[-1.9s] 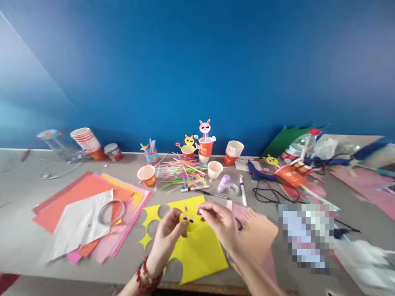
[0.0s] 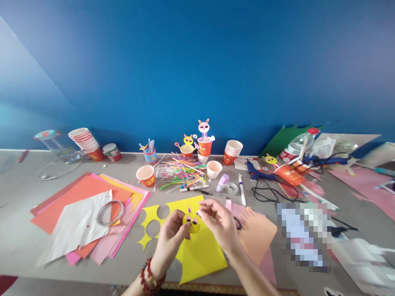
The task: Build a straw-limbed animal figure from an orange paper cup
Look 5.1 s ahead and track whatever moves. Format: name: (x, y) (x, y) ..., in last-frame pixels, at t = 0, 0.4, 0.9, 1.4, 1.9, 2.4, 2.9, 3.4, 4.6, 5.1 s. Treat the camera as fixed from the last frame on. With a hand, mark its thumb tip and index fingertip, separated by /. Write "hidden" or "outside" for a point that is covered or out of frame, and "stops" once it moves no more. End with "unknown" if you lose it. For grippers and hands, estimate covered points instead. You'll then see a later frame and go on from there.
right hand: (200, 210)/(199, 206) (200, 210)/(199, 206) (200, 211)/(199, 206) (199, 212)/(199, 205) (197, 214)/(199, 203) (197, 214)/(200, 204) (197, 214)/(201, 204) (197, 213)/(201, 203) (196, 220)/(200, 222) (200, 221)/(203, 225)

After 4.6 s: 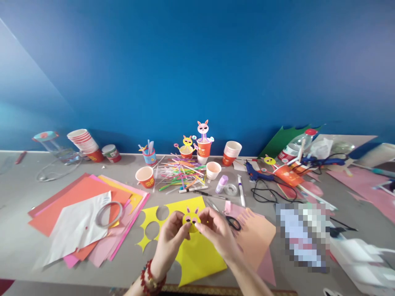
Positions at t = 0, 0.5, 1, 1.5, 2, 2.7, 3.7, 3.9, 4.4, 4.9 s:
yellow paper bunny head: (191, 221) (194, 219) (195, 220) (192, 219) (187, 217) (185, 216) (186, 220) stops
blue hot glue gun: (259, 174) (259, 174) (259, 174) (269, 165) (283, 154) hidden (216, 224) (217, 226) (219, 229) (220, 227)
left hand: (191, 220)/(187, 222) (189, 219)/(188, 223) (187, 216)/(189, 223) (187, 214)/(188, 222) (187, 211)/(187, 219) (191, 217)/(190, 220) (193, 219)/(190, 229) (194, 220)/(190, 230) (195, 223)/(191, 231) (195, 224)/(191, 231)
right hand: (196, 221)/(200, 223) (199, 223)/(202, 227) (266, 174)/(262, 171) unknown

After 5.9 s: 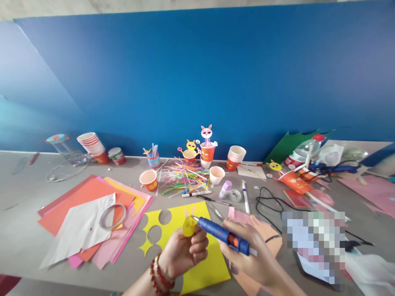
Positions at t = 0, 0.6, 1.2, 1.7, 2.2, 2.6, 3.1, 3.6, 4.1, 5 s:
yellow paper bunny head: (189, 226) (190, 227) (189, 227) (177, 222) (190, 225) stops
blue hot glue gun: (223, 234) (223, 235) (224, 236) (295, 194) (264, 175) (261, 176) (257, 177) stops
left hand: (197, 228)/(193, 235) (197, 228)/(193, 235) (197, 227)/(194, 234) (184, 217)/(182, 227) (188, 220)/(186, 230) (189, 221)/(187, 229) (190, 221)/(189, 229) stops
right hand: (223, 239)/(231, 246) (224, 241)/(233, 247) (225, 241)/(229, 247) (267, 197)/(265, 196) (259, 179)/(262, 175) unknown

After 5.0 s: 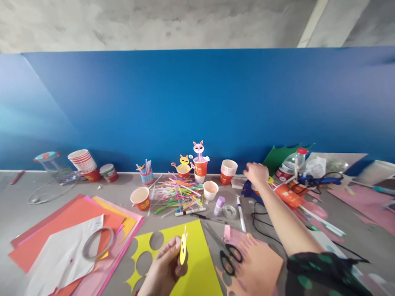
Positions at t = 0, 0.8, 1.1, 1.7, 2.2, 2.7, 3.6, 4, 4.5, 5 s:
yellow paper bunny head: (183, 249) (195, 256) (194, 256) (186, 258) (187, 252) stops
black-handled scissors: (226, 252) (226, 252) (226, 252) (221, 251) (226, 249) (214, 277) (208, 287) stops
left hand: (182, 242)/(179, 255) (187, 251)/(187, 260) (186, 254)/(185, 264) (184, 260)/(179, 270) (184, 254)/(181, 263) (183, 250)/(181, 255) (185, 250)/(181, 256) stops
right hand: (243, 171)/(245, 169) (229, 230)/(227, 227) (200, 258)/(203, 267) (221, 257)/(224, 261) (232, 258)/(234, 258) (215, 289)/(215, 294) outside outside outside outside

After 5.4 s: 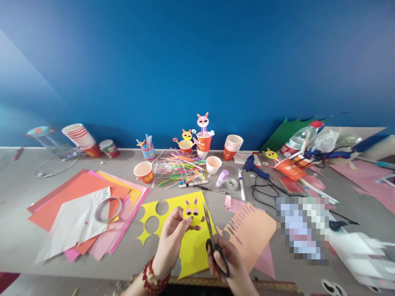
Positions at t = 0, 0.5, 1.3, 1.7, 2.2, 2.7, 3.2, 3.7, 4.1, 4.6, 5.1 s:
yellow paper bunny head: (192, 215) (191, 216) (188, 223) (188, 232) (185, 212) (190, 200) (193, 198) (193, 197) (193, 199) (191, 199) (188, 202)
black-handled scissors: (212, 241) (231, 227) (224, 217) (223, 215) (232, 220) stops
left hand: (189, 216)/(186, 219) (191, 216)/(184, 222) (186, 224)/(182, 231) (187, 231)/(182, 238) (183, 213)/(180, 218) (170, 192)/(170, 201) (172, 196)/(169, 200) (167, 192)/(164, 196) (169, 194)/(166, 198) (180, 203)/(181, 195) (183, 203)/(182, 204)
right hand: (213, 249)/(210, 255) (232, 230)/(235, 229) (231, 222)/(233, 221) (230, 223)/(234, 221) (192, 213)/(197, 216) (195, 201)/(199, 206) (198, 200)/(201, 206) (199, 199)/(202, 204) (198, 200)/(201, 206) stops

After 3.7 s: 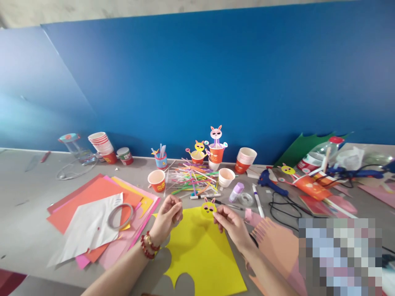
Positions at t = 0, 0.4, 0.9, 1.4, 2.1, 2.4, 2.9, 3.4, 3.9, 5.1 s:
black-handled scissors: (252, 239) (252, 239) (252, 239) (252, 239) (252, 239) (252, 239) (252, 239) (252, 239) (252, 239) (237, 223)
orange paper cup: (157, 181) (157, 181) (157, 181) (157, 181) (157, 181) (157, 181) (158, 181) (162, 182) (201, 210) (195, 218)
left hand: (181, 202)/(177, 206) (184, 204)/(179, 209) (193, 215)/(194, 207) (197, 216)/(194, 217) (190, 210)/(187, 214) (182, 203)/(181, 208) (159, 185)/(159, 180) (156, 184)/(158, 183) (190, 207)/(190, 203) (200, 228)/(205, 218)
right hand: (214, 212)/(216, 219) (213, 214)/(215, 221) (210, 214)/(214, 222) (211, 214)/(213, 223) (217, 213)/(218, 219) (214, 212)/(216, 218) (217, 211)/(218, 218) (214, 214)/(213, 212) (210, 227)/(215, 208) (239, 226)/(241, 228)

